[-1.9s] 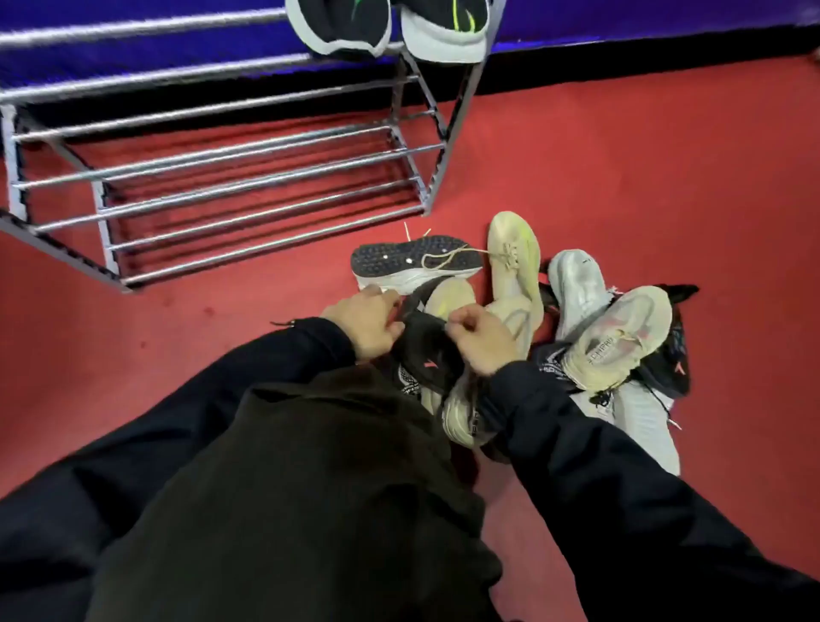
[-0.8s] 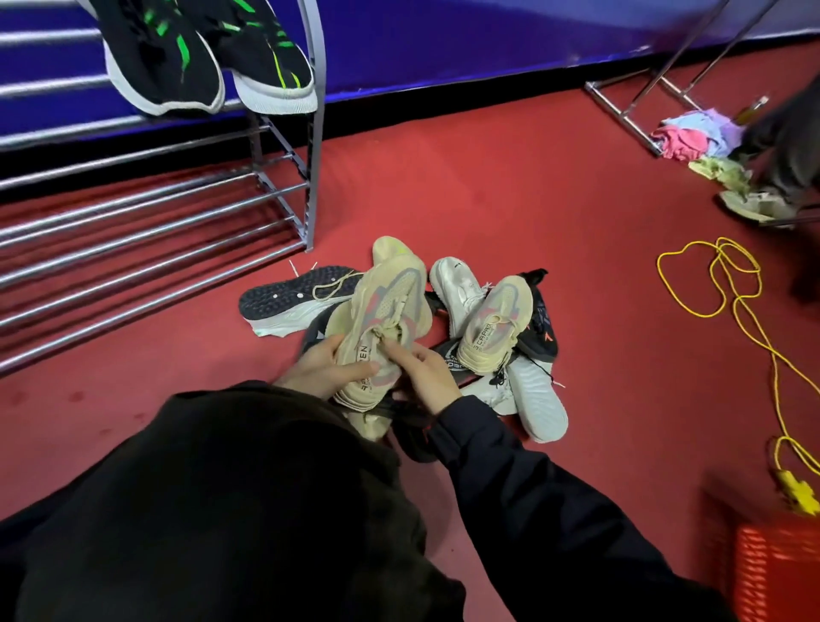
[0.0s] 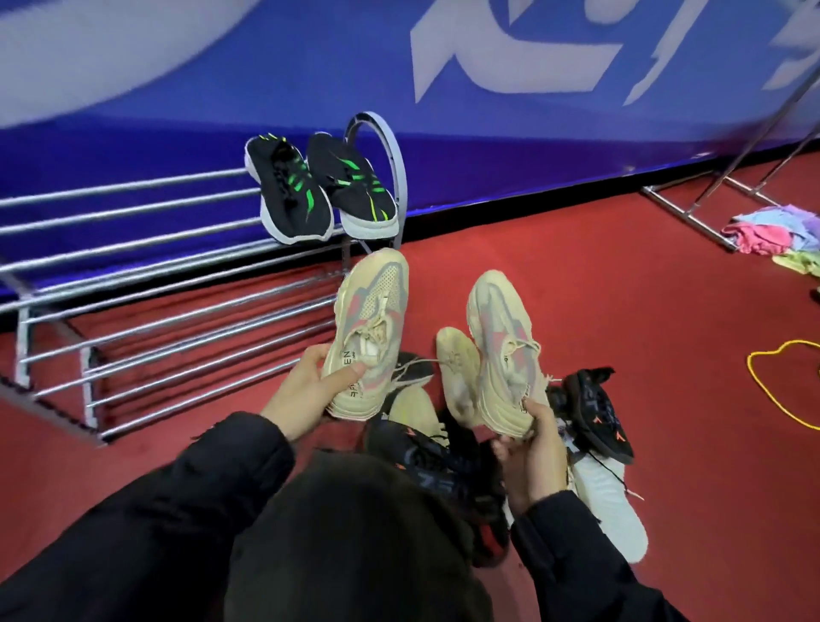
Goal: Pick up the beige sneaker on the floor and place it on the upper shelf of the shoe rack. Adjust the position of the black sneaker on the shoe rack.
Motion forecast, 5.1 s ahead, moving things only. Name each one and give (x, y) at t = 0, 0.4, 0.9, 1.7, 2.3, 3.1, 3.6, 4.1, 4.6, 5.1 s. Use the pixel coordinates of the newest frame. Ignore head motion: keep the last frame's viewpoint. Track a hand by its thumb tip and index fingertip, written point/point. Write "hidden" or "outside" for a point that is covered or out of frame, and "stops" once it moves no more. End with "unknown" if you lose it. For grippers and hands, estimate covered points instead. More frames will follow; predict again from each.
beige sneaker with pink and grey panels: (368, 332) (137, 183) outside outside outside stops
beige sneaker with pink and grey panels: (506, 351) (294, 147) (78, 197) (75, 216) (67, 226) stops
black sneaker with green stripes: (288, 189) (288, 189) (288, 189) (288, 189) (289, 188) (272, 220) (222, 185) (296, 195) (292, 190) (288, 187)
left hand: (372, 365)/(351, 352) (98, 212)/(124, 214) outside outside (156, 271)/(158, 240) (109, 184)/(101, 199) (208, 199)/(238, 230) (289, 249)/(283, 221) (308, 256)/(304, 231) (354, 370)/(360, 367)
right hand: (518, 401)/(508, 405) (323, 217)/(310, 228) (75, 213)/(110, 230) (77, 236)/(102, 243) (273, 205)/(267, 240) (326, 111)/(312, 117) (214, 205)/(247, 242) (303, 205)/(316, 222) (332, 218)/(331, 226) (393, 416)/(400, 416)

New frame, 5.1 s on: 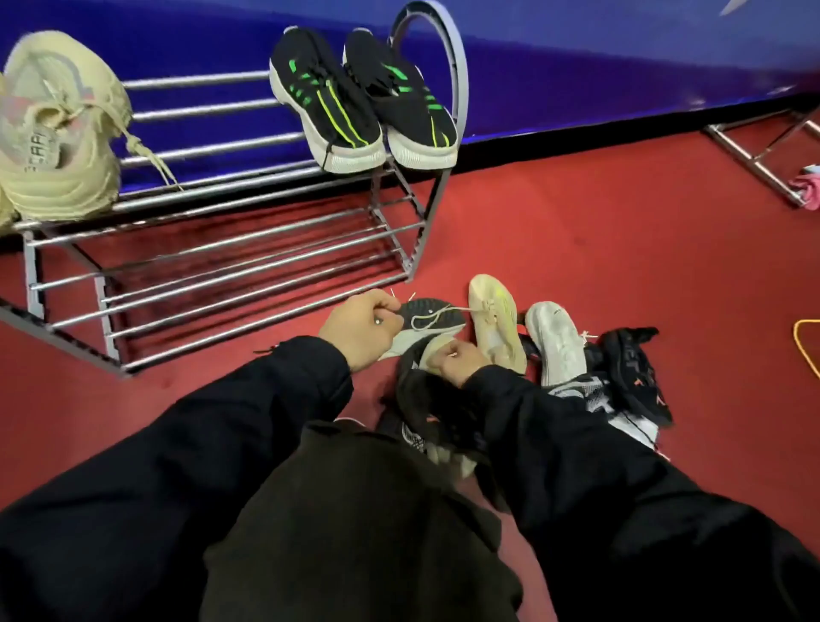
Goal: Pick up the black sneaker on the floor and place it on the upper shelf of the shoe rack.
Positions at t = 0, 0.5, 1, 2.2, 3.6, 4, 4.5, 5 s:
black sneaker with orange marks: (429, 398) (439, 346) (457, 338) (404, 35) outside (91, 64) (270, 79) (266, 83)
black sneaker with orange marks: (634, 375) (634, 375) (634, 375) (439, 153) (150, 89) (141, 79) (127, 62) (147, 83)
left hand: (397, 318)/(403, 315) (448, 404)/(431, 373) (432, 383)/(437, 358) (326, 164)/(363, 137) outside (50, 89)/(83, 102) (181, 131)/(156, 90) (177, 182)/(180, 132)
right hand: (427, 365)/(432, 365) (476, 302)/(472, 303) (593, 365)/(571, 388) outside (188, 109)/(212, 125) (185, 45)/(187, 99) (285, 81)/(297, 86) (290, 99)/(290, 92)

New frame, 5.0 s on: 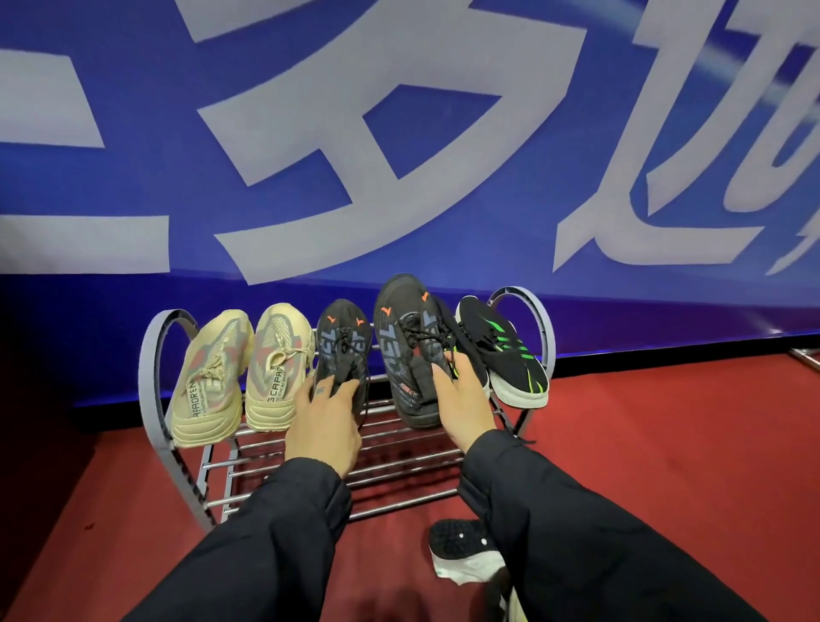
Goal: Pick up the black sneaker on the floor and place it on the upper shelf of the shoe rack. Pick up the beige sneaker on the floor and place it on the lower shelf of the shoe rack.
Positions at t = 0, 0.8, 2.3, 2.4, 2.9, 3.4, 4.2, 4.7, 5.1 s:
black sneaker with orange marks: (413, 349) (425, 342) (388, 342) (387, 345) (388, 349) (386, 345) (390, 356) stops
black sneaker with orange marks: (342, 349) (368, 350) (340, 349) (338, 353) (332, 339) (335, 346) (336, 359) stops
left hand: (344, 413)/(353, 378) (377, 403)/(377, 385) (373, 408)/(350, 365) (371, 408)/(347, 367) (344, 400)/(336, 373) (353, 407)/(345, 389) (395, 433)/(399, 436) (459, 542)/(464, 551) (488, 587)/(493, 595)
right hand: (431, 366)/(430, 358) (441, 356)/(440, 352) (401, 402)/(412, 376) (406, 412)/(408, 381) (399, 398)/(400, 383) (396, 393)/(394, 379) (421, 420)/(415, 429) (538, 562)/(540, 574) outside

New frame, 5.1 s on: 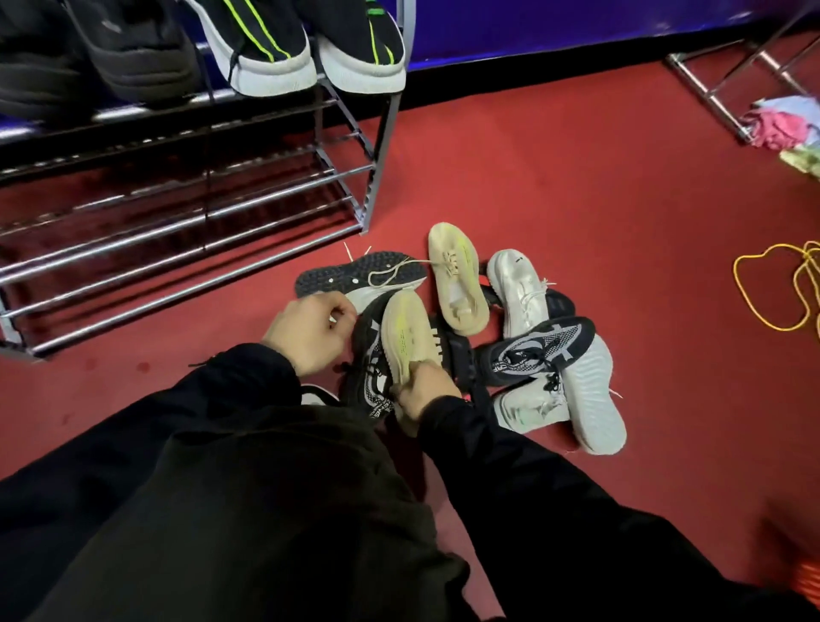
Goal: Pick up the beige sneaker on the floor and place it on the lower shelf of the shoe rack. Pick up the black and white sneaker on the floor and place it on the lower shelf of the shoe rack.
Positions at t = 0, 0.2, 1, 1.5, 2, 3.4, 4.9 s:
plain beige knit sneaker: (409, 349) (396, 308) (255, 286) outside outside hidden hidden
plain beige knit sneaker: (456, 277) (456, 277) (438, 255) (191, 247) (97, 205) (15, 222) (15, 222)
black and white patterned sneaker: (370, 365) (370, 365) (370, 365) (370, 365) (370, 365) (379, 347) (375, 297)
black and white patterned sneaker: (536, 350) (536, 350) (536, 350) (536, 350) (536, 350) (536, 350) (552, 343)
left hand: (347, 316)/(354, 321) (376, 319)/(374, 347) (269, 305)/(245, 291) outside outside (298, 336)/(295, 320) (351, 331)/(338, 307)
right hand: (391, 387)/(410, 382) (377, 344)/(387, 346) (457, 292)/(454, 305) (280, 284)/(273, 291) (174, 242)/(164, 248) (381, 361)/(391, 362) (511, 364)/(522, 371)

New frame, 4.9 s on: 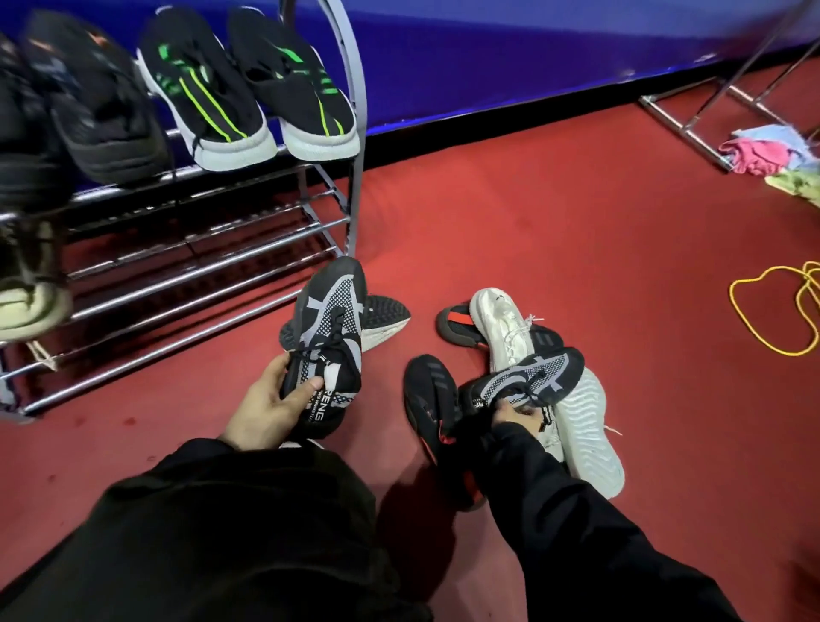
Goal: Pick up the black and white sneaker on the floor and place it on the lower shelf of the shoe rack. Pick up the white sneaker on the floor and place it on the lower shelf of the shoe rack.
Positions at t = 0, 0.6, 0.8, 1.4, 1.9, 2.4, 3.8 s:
black and white patterned sneaker: (325, 346) (124, 306) (106, 284) (110, 251) (92, 259) (98, 258) (99, 259)
black and white patterned sneaker: (525, 382) (327, 318) (254, 285) (217, 265) (173, 252) (174, 249) (174, 240)
white sneaker with black sole: (374, 321) (374, 321) (374, 321) (374, 321) (374, 321) (374, 321) (344, 325)
left hand: (322, 378)/(312, 355) (129, 328)/(131, 318) (92, 285)/(77, 280) (166, 291)/(129, 267) (136, 298)/(98, 272) (130, 290)/(91, 255) (254, 396)/(260, 363)
right hand: (497, 404)/(510, 411) (361, 347)/(352, 333) (299, 321)/(285, 301) (255, 278)/(248, 258) (195, 228)/(203, 225) (201, 233)/(205, 230) (322, 325)/(323, 348)

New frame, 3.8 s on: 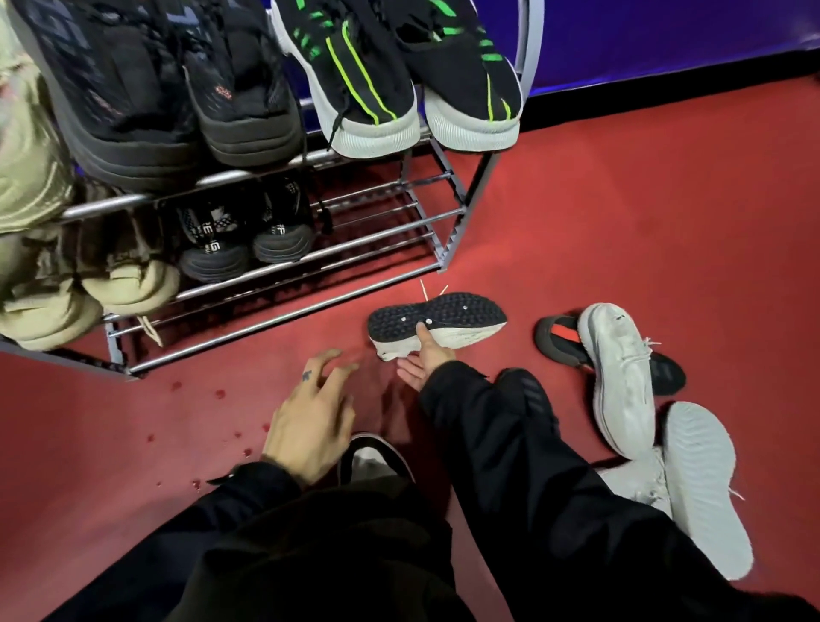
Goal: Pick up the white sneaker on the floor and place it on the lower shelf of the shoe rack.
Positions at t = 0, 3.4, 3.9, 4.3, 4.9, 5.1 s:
white sneaker with black sole: (436, 324) (506, 451) stops
white sneaker with green heel marks: (706, 487) (494, 411) (446, 388) (396, 365) (295, 317) (270, 312)
white sneaker with green heel marks: (637, 482) hidden (652, 459) (487, 331) (398, 248) (352, 219)
left hand: (347, 402)/(356, 367) (451, 422)/(454, 424) unknown

